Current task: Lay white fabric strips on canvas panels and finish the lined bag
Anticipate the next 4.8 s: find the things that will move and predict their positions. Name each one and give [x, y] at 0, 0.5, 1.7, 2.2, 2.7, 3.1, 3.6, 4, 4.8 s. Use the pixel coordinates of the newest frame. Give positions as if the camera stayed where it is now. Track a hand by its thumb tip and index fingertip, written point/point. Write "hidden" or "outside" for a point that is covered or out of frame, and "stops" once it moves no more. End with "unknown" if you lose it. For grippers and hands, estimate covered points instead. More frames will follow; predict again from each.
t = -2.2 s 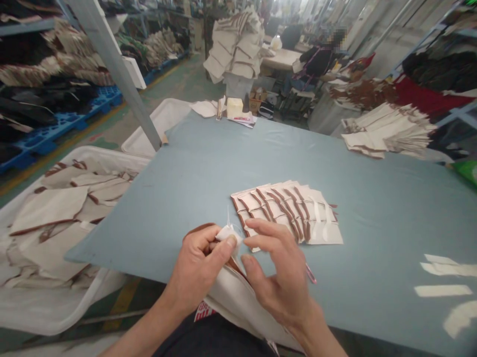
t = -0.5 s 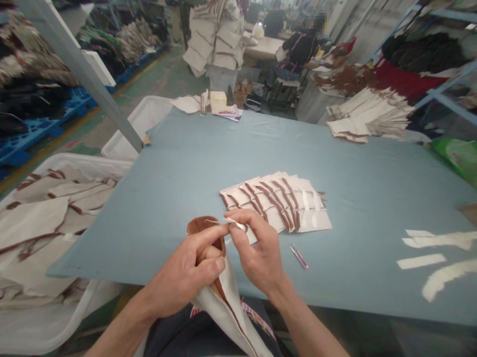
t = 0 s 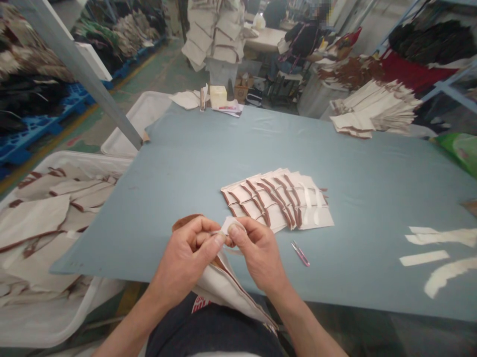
cream canvas bag with brown lining: [221, 281] [209, 270] [206, 253] [214, 263] [220, 264] [216, 261] [211, 262] [207, 253] [199, 232]
white fabric strip: [230, 229] [237, 287] [241, 259] [232, 244] [235, 241] [235, 242] [229, 241] [226, 239] [225, 232]
left hand: [230, 235]/[218, 240] [176, 213]/[186, 254] [209, 241]/[217, 247] [217, 237]/[220, 251] [221, 234]/[203, 263] [222, 235]/[208, 260] [220, 238]/[205, 259] [215, 233]/[216, 248] [214, 234]/[215, 237]
right hand: [230, 225]/[226, 238] [234, 277]/[240, 286] [245, 256]/[248, 272] [232, 239]/[235, 252] [233, 236]/[235, 249] [234, 236]/[236, 249] [230, 238]/[232, 251] [226, 235]/[228, 250] [218, 227]/[227, 237]

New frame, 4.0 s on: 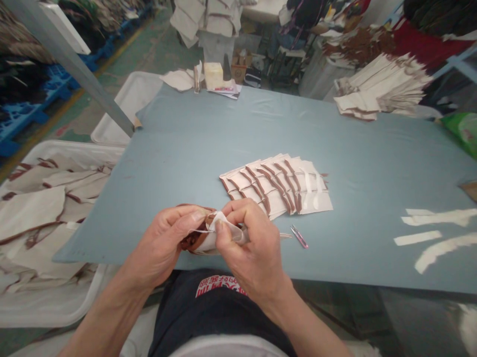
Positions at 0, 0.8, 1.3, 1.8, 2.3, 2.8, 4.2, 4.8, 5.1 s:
cream canvas bag with brown lining: [205, 238] [195, 217] [190, 219] [222, 283] [224, 305] [230, 309] [212, 287] [221, 274] [223, 280]
white fabric strip: [225, 223] [224, 217] [220, 237] [216, 256] [227, 289] [232, 309] [223, 336] [224, 301] [224, 319]
left hand: [213, 217]/[215, 233] [212, 219]/[213, 222] [206, 223]/[213, 225] [205, 234]/[210, 241] [205, 251]/[221, 263] [205, 256]/[225, 258] [214, 277]/[187, 298] [228, 239]/[196, 274] [238, 259]/[187, 281]
right hand: [225, 220]/[227, 235] [216, 212]/[226, 222] [213, 210]/[221, 223] [206, 223]/[214, 218] [224, 243]/[227, 242] [234, 257]/[235, 266] [237, 271]/[235, 280] [231, 244]/[235, 256] [222, 258]/[239, 265]

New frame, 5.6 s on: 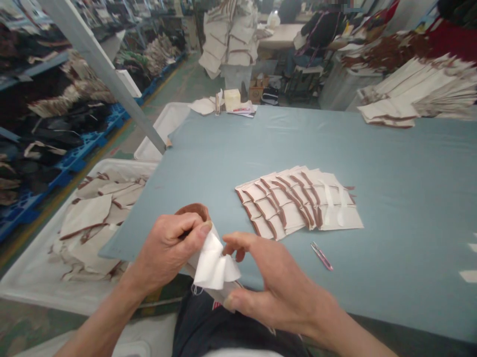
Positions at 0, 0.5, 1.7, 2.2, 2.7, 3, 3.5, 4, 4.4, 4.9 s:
cream canvas bag with brown lining: [209, 266] [209, 262] [213, 254] [225, 243] [197, 262] [199, 272] [186, 276] [198, 277] [193, 265] [189, 282]
white fabric strip: [213, 263] [221, 247] [237, 266] [245, 264] [168, 266] [155, 280] [153, 278] [172, 277] [186, 277] [187, 295]
left hand: [209, 223]/[191, 251] [203, 223]/[193, 250] [197, 212]/[190, 237] [216, 204]/[205, 226] [173, 189]/[153, 218] [157, 204]/[140, 234] [158, 211]/[146, 240] [180, 205]/[158, 233] [191, 220]/[174, 238] [191, 232]/[171, 247]
right hand: [217, 297]/[221, 247] [239, 248]/[232, 254] [252, 270]/[262, 306] [247, 282]/[254, 304] [274, 238]/[268, 242] [202, 222]/[185, 195] [182, 217]/[179, 220] [197, 210]/[202, 224] [213, 207]/[209, 225] [211, 224]/[211, 227]

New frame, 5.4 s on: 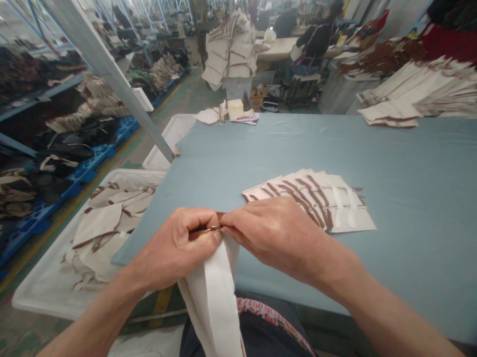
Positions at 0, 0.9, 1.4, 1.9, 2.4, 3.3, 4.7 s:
cream canvas bag with brown lining: [209, 283] [206, 304] [212, 306] [212, 307] [209, 311] [201, 322] [213, 302]
white fabric strip: [221, 297] [221, 312] [229, 314] [229, 317] [224, 323] [217, 339] [198, 335]
left hand: [219, 233]/[201, 247] [221, 246]/[199, 265] [224, 245]/[205, 267] [222, 250]/[202, 271] [222, 257]/[205, 275] [208, 240]/[204, 280] [205, 263]/[190, 288]
right hand: [230, 224]/[235, 235] [225, 242]/[222, 244] [231, 235]/[231, 249] [238, 238]/[228, 250] [233, 246]/[222, 257] [225, 264]/[228, 273] [205, 260]/[236, 278]

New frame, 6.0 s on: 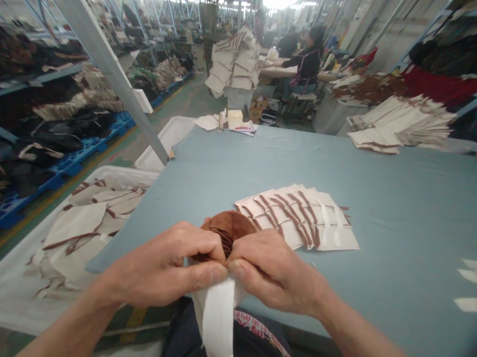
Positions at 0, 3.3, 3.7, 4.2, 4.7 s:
cream canvas bag with brown lining: [220, 283] hidden hidden [92, 206] [92, 206]
white fabric strip: [219, 315] hidden hidden hidden [69, 222]
cream canvas bag with brown lining: [250, 211] [250, 211] [263, 218] [247, 222] [215, 229]
left hand: [230, 272]/[205, 281] [233, 231]/[232, 231] [261, 230]/[259, 230] unknown
right hand: [230, 264]/[247, 289] [276, 253]/[274, 254] [277, 245]/[275, 246] [274, 235]/[274, 237] [230, 274]/[232, 251]

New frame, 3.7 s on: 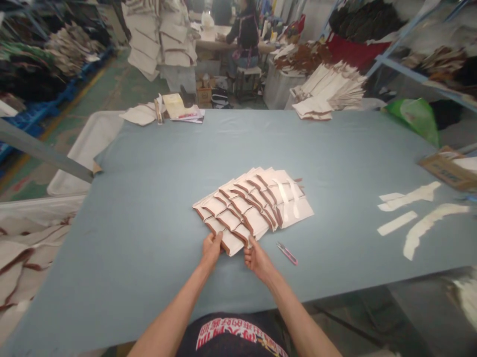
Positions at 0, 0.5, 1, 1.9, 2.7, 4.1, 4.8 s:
cream canvas bag with brown lining: [219, 224] [183, 249] [48, 341] hidden hidden hidden hidden
right hand: [244, 240]/[243, 241] [239, 232]/[241, 233] [182, 318]/[178, 290] outside/[169, 348] outside outside outside

